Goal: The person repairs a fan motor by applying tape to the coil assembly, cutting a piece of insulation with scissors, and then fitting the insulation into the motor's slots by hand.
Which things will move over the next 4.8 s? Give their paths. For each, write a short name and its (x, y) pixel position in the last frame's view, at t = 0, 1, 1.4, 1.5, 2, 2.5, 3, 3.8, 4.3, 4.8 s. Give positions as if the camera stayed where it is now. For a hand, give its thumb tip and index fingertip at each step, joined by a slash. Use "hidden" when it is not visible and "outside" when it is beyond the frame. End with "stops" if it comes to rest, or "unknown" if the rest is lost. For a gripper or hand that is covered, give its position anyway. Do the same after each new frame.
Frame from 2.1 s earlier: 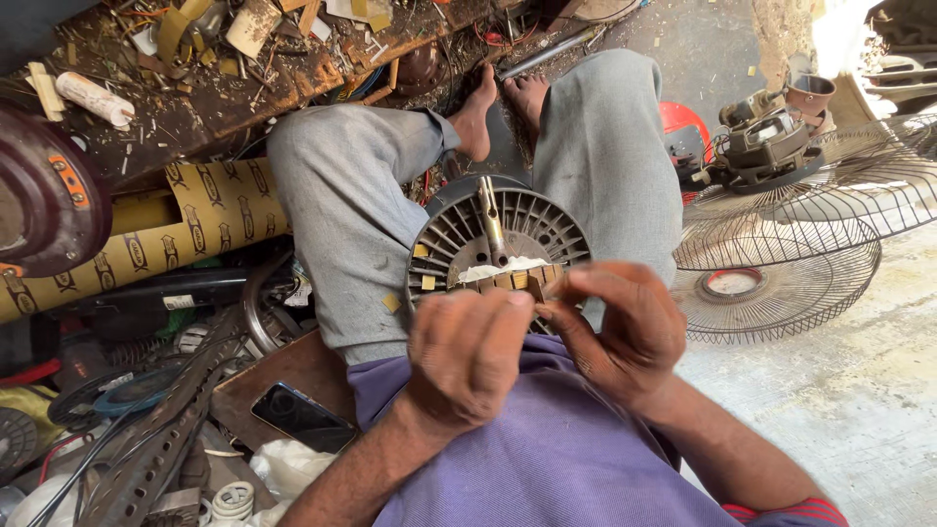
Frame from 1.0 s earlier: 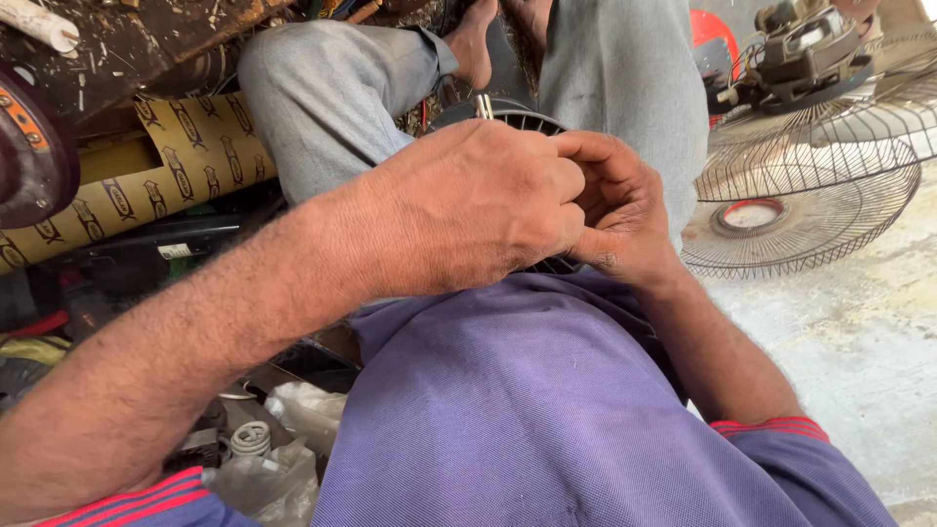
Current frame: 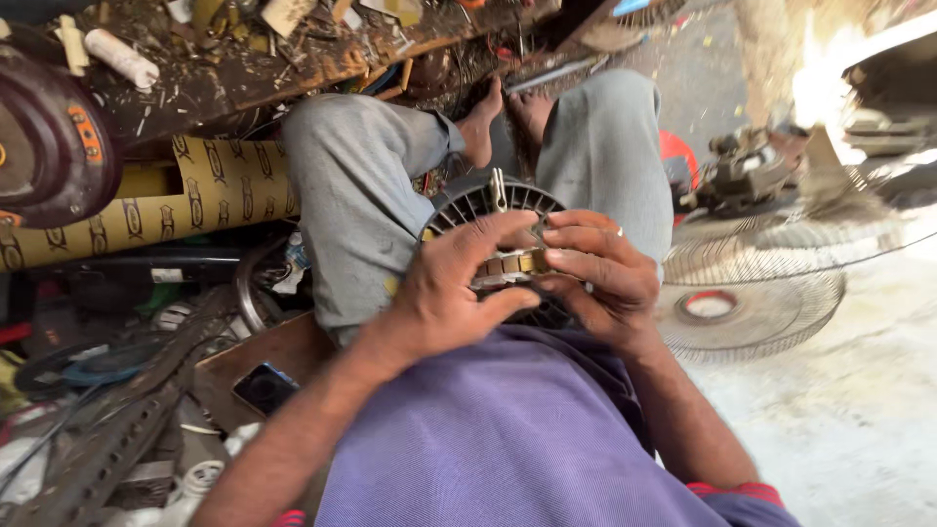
yellow insulation paper strip: hidden (450, 319) (472, 314) (480, 311) (503, 310) (504, 307) (508, 292) (506, 298) (502, 301) (509, 294)
left hand: (529, 294)/(527, 214) (450, 312)/(442, 296) (465, 323)/(461, 316) (466, 324)/(460, 309) (477, 315)/(474, 304) (477, 308)/(479, 293) (487, 302)/(480, 291) (475, 299)/(472, 287) (492, 309)/(484, 295) (503, 296)/(476, 264)
right hand: (539, 285)/(550, 258) (558, 278)/(558, 244) (554, 287)/(559, 257) (545, 314)/(559, 280) (530, 314)/(533, 300) (530, 324)/(531, 301) (529, 312)/(537, 288) (537, 317)/(539, 294) (515, 318)/(519, 291) (515, 314)/(529, 267)

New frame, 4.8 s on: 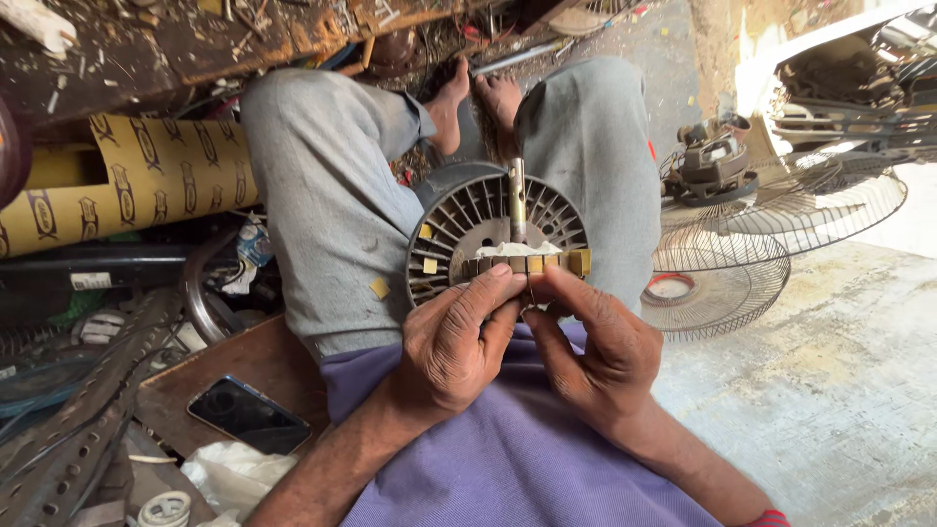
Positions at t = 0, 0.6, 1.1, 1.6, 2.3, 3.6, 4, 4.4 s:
fan motor stator with metal shaft: (518, 263) (524, 257) (535, 256) (557, 252) (563, 254) (523, 255) (532, 250) (542, 246)
yellow insulation paper strip: (578, 262) (587, 261) (595, 260) (600, 254) (605, 256) hidden hidden (583, 248)
yellow insulation paper strip: (529, 297) (531, 257) (538, 257) hidden hidden (528, 254) (537, 250) (545, 246)
left hand: (520, 298)/(500, 268) (516, 271)/(486, 237) (515, 279)/(493, 219) (552, 261)/(562, 250) (553, 280)/(537, 275) (523, 280)/(521, 239) (533, 277)/(538, 256) (528, 263)/(534, 245)
right hand: (531, 316)/(551, 267) (531, 286)/(553, 233) (541, 279)/(549, 205) (544, 274)/(559, 199) (552, 283)/(555, 208) (529, 279)/(540, 247) (543, 271)/(551, 248) (560, 273)/(582, 242)

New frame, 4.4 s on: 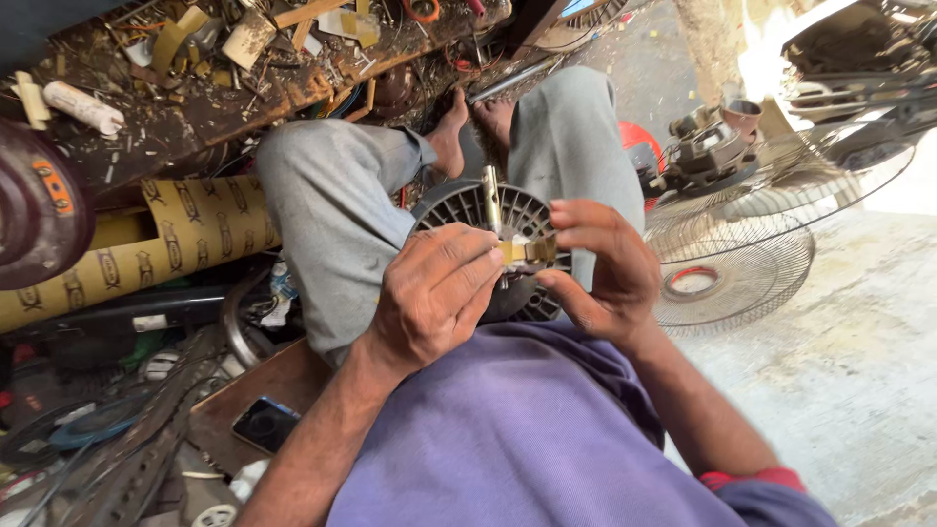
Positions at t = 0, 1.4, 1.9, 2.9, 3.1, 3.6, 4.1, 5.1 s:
fan motor stator with metal shaft: (508, 252) (511, 294) (492, 264) (504, 283) (504, 286) (495, 300) (504, 286) (501, 271)
yellow insulation paper strip: (543, 250) (557, 306) (541, 244) (539, 303) (539, 313) (526, 336) (545, 299) hidden
yellow insulation paper strip: (511, 252) (502, 319) (491, 253) (477, 303) (478, 309) (476, 335) (485, 306) (507, 275)
left hand: (498, 268)/(499, 251) (453, 293)/(455, 267) (485, 288)/(451, 206) (474, 307)/(469, 276) (479, 315)/(477, 289) (462, 335)/(471, 312) (475, 315)/(472, 288) (494, 294)/(481, 285)
right hand: (532, 276)/(547, 245) (561, 296)/(560, 273) (544, 273)/(536, 230) (546, 303)/(537, 263) (546, 317)/(542, 276) (539, 320)/(539, 301) (548, 303)/(545, 274) (528, 283)/(530, 267)

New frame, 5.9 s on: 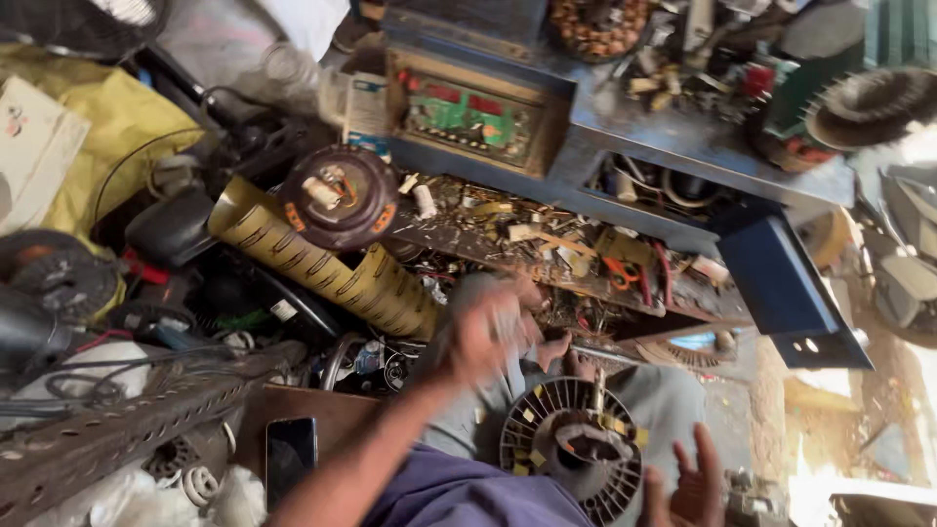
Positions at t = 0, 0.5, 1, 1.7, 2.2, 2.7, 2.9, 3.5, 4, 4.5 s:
thin copper wire: hidden hidden hidden (758, 405) (627, 454) (600, 479) (589, 483) (599, 488) stops
left hand: (524, 317)/(523, 307) (338, 31)/(334, 32) (436, 58)/(457, 74) (356, 85)/(366, 103) (572, 471)/(592, 428) (538, 472)/(561, 436) (581, 495)/(597, 474) (607, 497)/(606, 485) (607, 484)/(606, 470) (587, 465)/(581, 466)
right hand: (652, 463)/(695, 438) (693, 452)/(733, 442) (473, 269)/(531, 185) (823, 461)/(806, 444) (608, 488)/(609, 479) (621, 500)/(617, 493) (590, 495)/(587, 491) (612, 491)/(599, 470) (582, 499)/(574, 487) (639, 499)/(634, 475)

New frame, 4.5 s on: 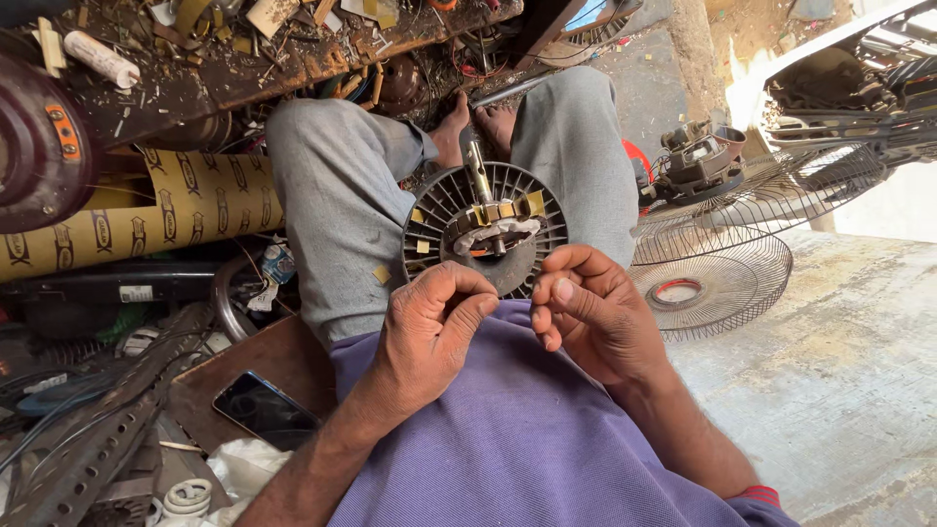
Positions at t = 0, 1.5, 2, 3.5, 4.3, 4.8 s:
yellow insulation paper strip: (533, 203) (533, 203) (533, 203) (532, 208) (532, 229) (531, 229)
yellow insulation paper strip: (482, 215) (482, 215) (482, 215) (477, 227) (477, 251) (482, 248)
thin copper wire: (520, 299) (514, 300) (497, 296) (518, 287) (504, 243) (489, 217)
left hand: (492, 295)/(488, 298) (491, 316)/(486, 302) (488, 318)/(487, 301) (511, 292)/(510, 282) (497, 288)/(501, 267) (472, 209)/(474, 203)
right hand: (564, 286)/(550, 265) (556, 350)/(529, 268) (539, 366)/(522, 274) (528, 303)/(528, 272) (509, 212)/(511, 206) (505, 215)/(505, 212)

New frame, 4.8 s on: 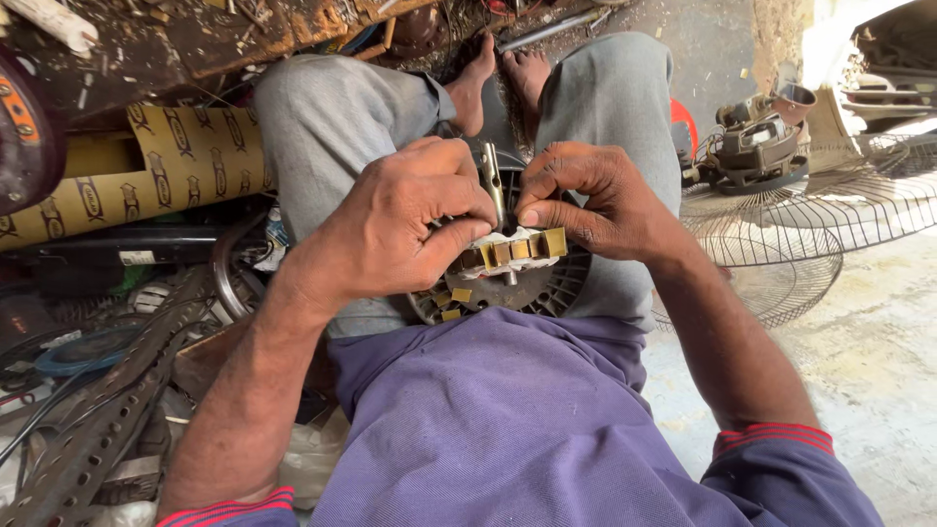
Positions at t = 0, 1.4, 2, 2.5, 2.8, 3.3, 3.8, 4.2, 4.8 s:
thin copper wire: (505, 227) (508, 218) (547, 231) (519, 259) (500, 221) (513, 231) (515, 216) stops
left hand: (484, 225)/(487, 217) (492, 205)/(473, 201) (569, 252)/(563, 250) (509, 300)/(499, 301) (463, 247)/(466, 240) (496, 239)/(491, 228) (503, 218)/(493, 207) (499, 221)/(485, 210) (503, 217)/(484, 209)

